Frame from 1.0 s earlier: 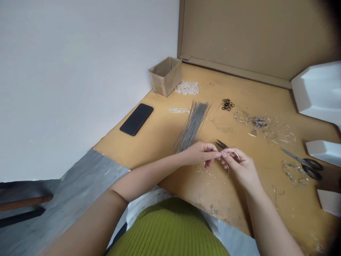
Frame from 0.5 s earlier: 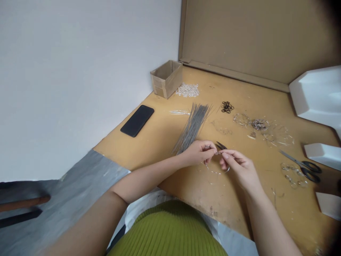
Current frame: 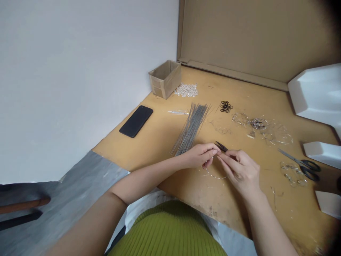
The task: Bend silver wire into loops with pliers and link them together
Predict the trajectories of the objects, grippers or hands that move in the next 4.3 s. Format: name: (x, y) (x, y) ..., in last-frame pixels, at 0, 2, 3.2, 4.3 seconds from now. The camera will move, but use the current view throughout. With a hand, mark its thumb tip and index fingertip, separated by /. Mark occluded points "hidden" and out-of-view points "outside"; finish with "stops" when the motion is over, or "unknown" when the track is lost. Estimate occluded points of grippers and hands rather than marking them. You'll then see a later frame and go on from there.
yellow-handled pliers: (223, 149) hidden (220, 155) (221, 153)
curved silver wire piece: (217, 165) (209, 145) (208, 147) (209, 144)
left hand: (218, 152)/(220, 156) (210, 142)/(207, 143) (211, 144)/(208, 145) (212, 141)/(207, 142)

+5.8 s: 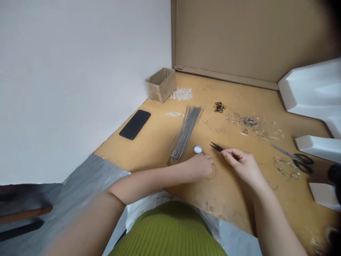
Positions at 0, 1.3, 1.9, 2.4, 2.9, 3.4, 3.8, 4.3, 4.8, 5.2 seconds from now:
curved silver wire piece: (228, 154) (214, 149) (210, 156) (213, 158) (215, 158) (216, 156) (217, 159) (219, 158) (218, 157) (214, 153)
linked silver wire loops: (210, 171) (196, 160) (195, 163) (197, 164) (198, 165) (200, 165) (202, 168) (202, 168) (202, 167) (199, 161)
left hand: (209, 172)/(208, 170) (209, 145)/(207, 146) (210, 147)/(208, 150) (212, 154)/(210, 156) (212, 157)/(211, 156) (211, 153)/(211, 155) (213, 152)/(211, 155) (215, 152)/(213, 155) (215, 150)/(212, 154) (215, 150)/(211, 153)
right hand: (223, 154)/(221, 156) (220, 150)/(218, 150) (214, 155)/(211, 153) (217, 154)/(214, 154) (217, 153)/(216, 154) (216, 152)/(216, 153) (217, 152)/(217, 153) (220, 154)/(219, 153) (217, 152)/(217, 152) (217, 150)/(216, 150)

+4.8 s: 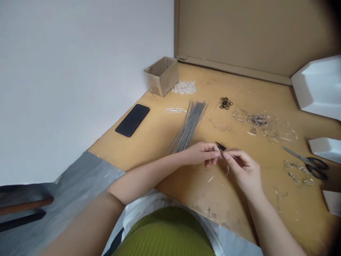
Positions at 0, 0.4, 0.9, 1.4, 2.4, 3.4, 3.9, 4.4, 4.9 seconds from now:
yellow-handled pliers: (223, 148) (223, 148) (228, 153) (245, 152) (224, 164) (224, 164) (223, 164) (226, 162) (236, 162)
curved silver wire piece: (226, 161) (221, 156) (220, 145) (214, 142) (209, 149) (209, 151) (208, 153) (209, 154) (224, 170)
linked silver wire loops: (207, 173) (203, 166) (200, 162) (199, 160) (198, 163) (199, 164) (198, 165) (198, 164) (198, 176)
left hand: (222, 154)/(218, 158) (223, 154)/(218, 156) (213, 145)/(208, 146) (210, 143)/(206, 145) (209, 146)/(207, 150) (210, 146)/(207, 150) (210, 145)/(207, 147) (210, 142)/(206, 145) (221, 166)/(217, 166)
right hand: (225, 155)/(225, 156) (225, 154)/(222, 153) (234, 164)/(232, 151) (240, 161)/(238, 155) (226, 168)/(221, 161) (226, 167)/(222, 161) (227, 167)/(224, 161) (230, 167)/(227, 160) (228, 166)/(227, 167)

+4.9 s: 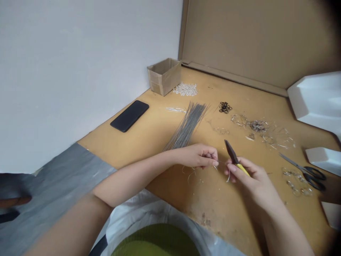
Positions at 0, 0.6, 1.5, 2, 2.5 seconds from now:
yellow-handled pliers: (236, 161) (237, 159) (235, 161) (241, 165) (238, 172)
curved silver wire piece: (223, 171) (222, 164) (222, 164) (220, 155) (220, 155)
left hand: (219, 166)/(215, 165) (220, 162)/(215, 167) (220, 167)/(216, 169) (218, 152)/(216, 161) (216, 153)/(214, 161)
right hand: (227, 166)/(226, 167) (226, 163)/(227, 166) (225, 165)/(227, 169) (239, 174)/(239, 177) (234, 180)/(231, 173)

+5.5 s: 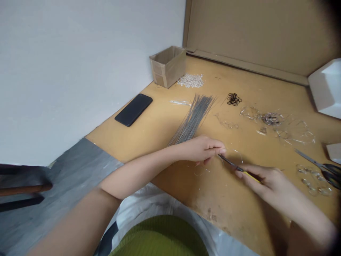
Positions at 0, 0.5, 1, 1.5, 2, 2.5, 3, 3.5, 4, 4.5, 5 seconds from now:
yellow-handled pliers: hidden hidden (241, 169) (257, 155) (250, 160) (247, 158) (249, 156) (247, 156) (246, 156) (239, 155) (239, 155)
curved silver wire piece: (231, 153) (232, 154) (232, 153) (239, 160) (234, 165) (231, 153) (233, 153) (230, 154) (231, 154) (229, 150) (230, 150)
linked silver wire loops: (201, 169) (201, 170) (201, 169) (204, 175) (209, 173) (210, 164) (212, 168) (214, 172) (212, 173) (212, 165) (212, 167)
left hand: (227, 153)/(220, 160) (226, 153)/(218, 160) (227, 153)/(222, 161) (233, 159)/(226, 165) (237, 158)/(233, 164) (230, 144)/(235, 150) (229, 146)/(234, 150) (231, 141)/(230, 151) (230, 153)/(230, 158) (228, 141)/(227, 146) (229, 142)/(228, 148)

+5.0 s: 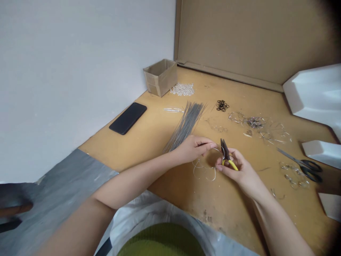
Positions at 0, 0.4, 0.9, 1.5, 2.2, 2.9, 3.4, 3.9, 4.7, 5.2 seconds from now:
yellow-handled pliers: (226, 156) (232, 153) (235, 152) (227, 159) (224, 161) (226, 155) (232, 153) (233, 157) (228, 159) (229, 160)
curved silver wire piece: (218, 152) (219, 152) (221, 155) (217, 162) (214, 164) (216, 159) (206, 155) (207, 161) stops
linked silver wire loops: (204, 169) (204, 170) (204, 174) (205, 178) (199, 178) (197, 173) (194, 165) (193, 169) (190, 172) (190, 173)
left hand: (216, 145)/(217, 151) (216, 149)/(218, 151) (217, 152)/(218, 155) (218, 166)/(220, 161) (217, 171)/(217, 169) (219, 162)/(217, 166) (212, 140)/(211, 150) (208, 146)/(205, 159) (209, 154)/(202, 165) (206, 155)/(202, 165)
right hand: (217, 165)/(220, 153) (222, 161)/(228, 151) (229, 157)/(226, 152) (218, 164)/(218, 163) (217, 168)/(217, 168) (222, 161)/(219, 162) (230, 158)/(230, 158) (230, 161)/(231, 155) stops

